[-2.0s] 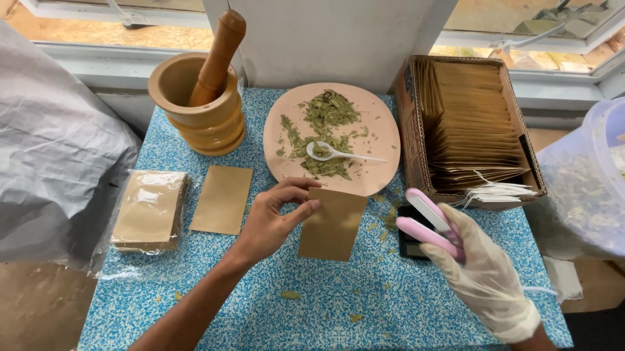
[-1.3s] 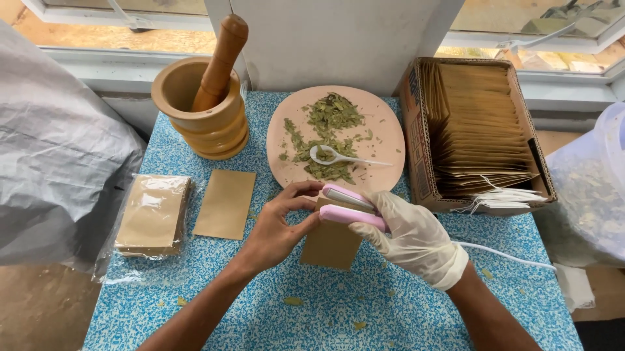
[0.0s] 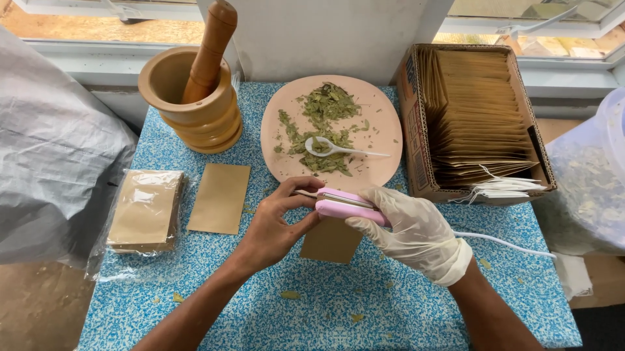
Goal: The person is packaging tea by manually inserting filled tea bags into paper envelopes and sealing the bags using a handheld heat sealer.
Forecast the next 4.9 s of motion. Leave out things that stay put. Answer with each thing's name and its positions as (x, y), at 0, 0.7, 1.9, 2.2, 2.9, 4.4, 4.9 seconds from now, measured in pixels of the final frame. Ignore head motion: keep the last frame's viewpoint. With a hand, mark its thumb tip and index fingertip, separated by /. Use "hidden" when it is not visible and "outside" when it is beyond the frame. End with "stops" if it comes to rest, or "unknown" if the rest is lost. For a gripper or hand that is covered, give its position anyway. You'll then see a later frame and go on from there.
pink handheld heat sealer: (363, 210) (365, 209) (364, 210) (364, 210) (371, 196) (380, 200) (384, 197)
brown paper envelope: (333, 229) (334, 227) (334, 225) (334, 225) (336, 210) (340, 216) (343, 218)
left hand: (327, 214)/(328, 206) (328, 215)/(329, 205) (329, 216)/(331, 207) (330, 217)/(332, 207) (325, 208)/(328, 195) (320, 217)/(327, 198) (306, 214)/(334, 204)
right hand: (351, 219)/(358, 203) (354, 219)/(361, 203) (353, 220)/(360, 203) (355, 219)/(362, 203) (356, 205)/(364, 189) (363, 204)/(372, 194) (367, 202)/(376, 191)

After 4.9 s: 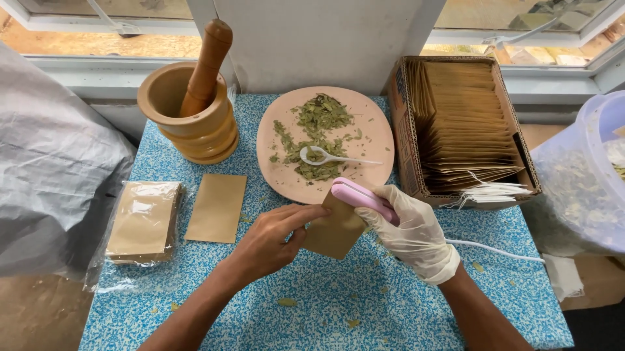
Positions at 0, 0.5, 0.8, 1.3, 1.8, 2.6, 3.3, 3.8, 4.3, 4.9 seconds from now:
left hand: (301, 222)/(328, 212) (312, 218)/(322, 196) (306, 214)/(324, 207) (323, 225)/(316, 226) (322, 220)/(316, 226) stops

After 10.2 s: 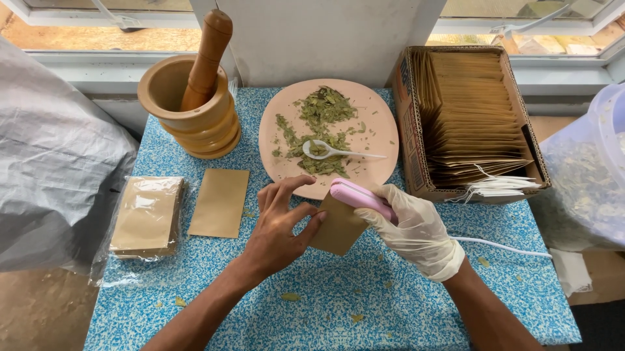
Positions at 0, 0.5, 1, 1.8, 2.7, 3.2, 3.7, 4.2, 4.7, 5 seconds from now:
pink handheld heat sealer: (375, 204) (375, 204) (372, 207) (483, 244) (498, 255) stops
brown paper envelope: (338, 223) (338, 222) (335, 226) (335, 213) (335, 212) (339, 203) (375, 177) (428, 107) (472, 109) (469, 115)
left hand: (324, 214)/(314, 219) (325, 215)/(314, 219) (324, 214)/(320, 218) (318, 211)/(318, 206) (319, 207)/(317, 211) (316, 206)/(321, 208) (354, 183)/(352, 180) (414, 132)/(409, 135) (465, 141)/(459, 135) (488, 170)/(474, 148)
right hand: (360, 211)/(369, 196) (359, 210)/(369, 197) (358, 213)/(367, 200) (465, 256)/(488, 219) (346, 203)/(354, 161) (349, 191)/(348, 180) (394, 177)/(377, 135) (468, 116)/(478, 117) (471, 118)/(459, 123) (479, 118)/(482, 128)

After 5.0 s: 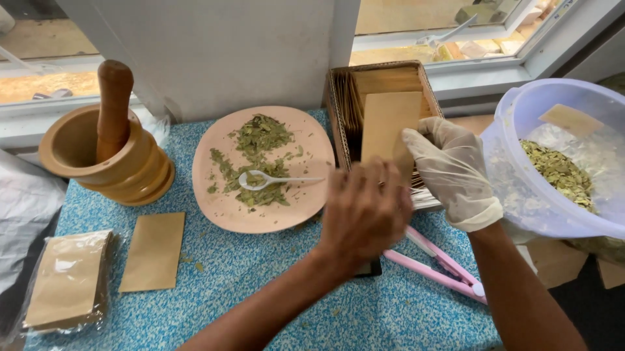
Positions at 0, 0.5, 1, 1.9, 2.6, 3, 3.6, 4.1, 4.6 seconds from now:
brown paper envelope: (390, 132) (403, 123) (398, 111) (379, 92) (371, 102) (367, 107) (358, 103) (351, 92) (346, 88)
left hand: (403, 188)/(390, 167) (362, 125)/(351, 110) (355, 125)/(355, 110) (348, 119)/(354, 113) (344, 124)/(348, 104) (342, 124)/(353, 106) (345, 123)/(346, 105) (346, 126)/(350, 101) (359, 125)/(339, 89)
right hand: (398, 134)/(404, 142) (415, 117)/(421, 123) (413, 105)/(411, 111) (396, 80)/(395, 89) (390, 91)/(392, 104) (383, 92)/(385, 107) (368, 90)/(382, 98) (350, 80)/(361, 90) (337, 85)/(348, 62)

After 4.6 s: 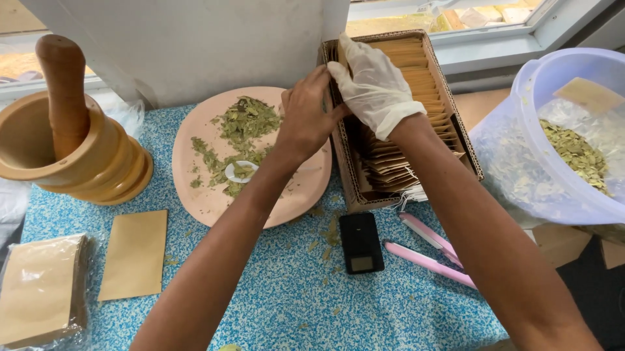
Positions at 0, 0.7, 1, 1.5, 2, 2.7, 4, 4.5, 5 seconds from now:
left hand: (357, 106)/(333, 65) (350, 102)/(323, 67) (350, 104)/(322, 69) (344, 103)/(322, 67) (348, 101)/(326, 69) (341, 102)/(325, 81) (344, 79)/(321, 80) (347, 86)/(322, 82) (341, 86)/(323, 82)
right hand: (331, 61)/(343, 33) (331, 69)/(342, 40) (333, 69)/(342, 42) (333, 77)/(337, 50) (331, 74)/(338, 42) (327, 81)/(333, 53) (347, 81)/(342, 58) (345, 85)/(341, 60) (347, 90)/(332, 61)

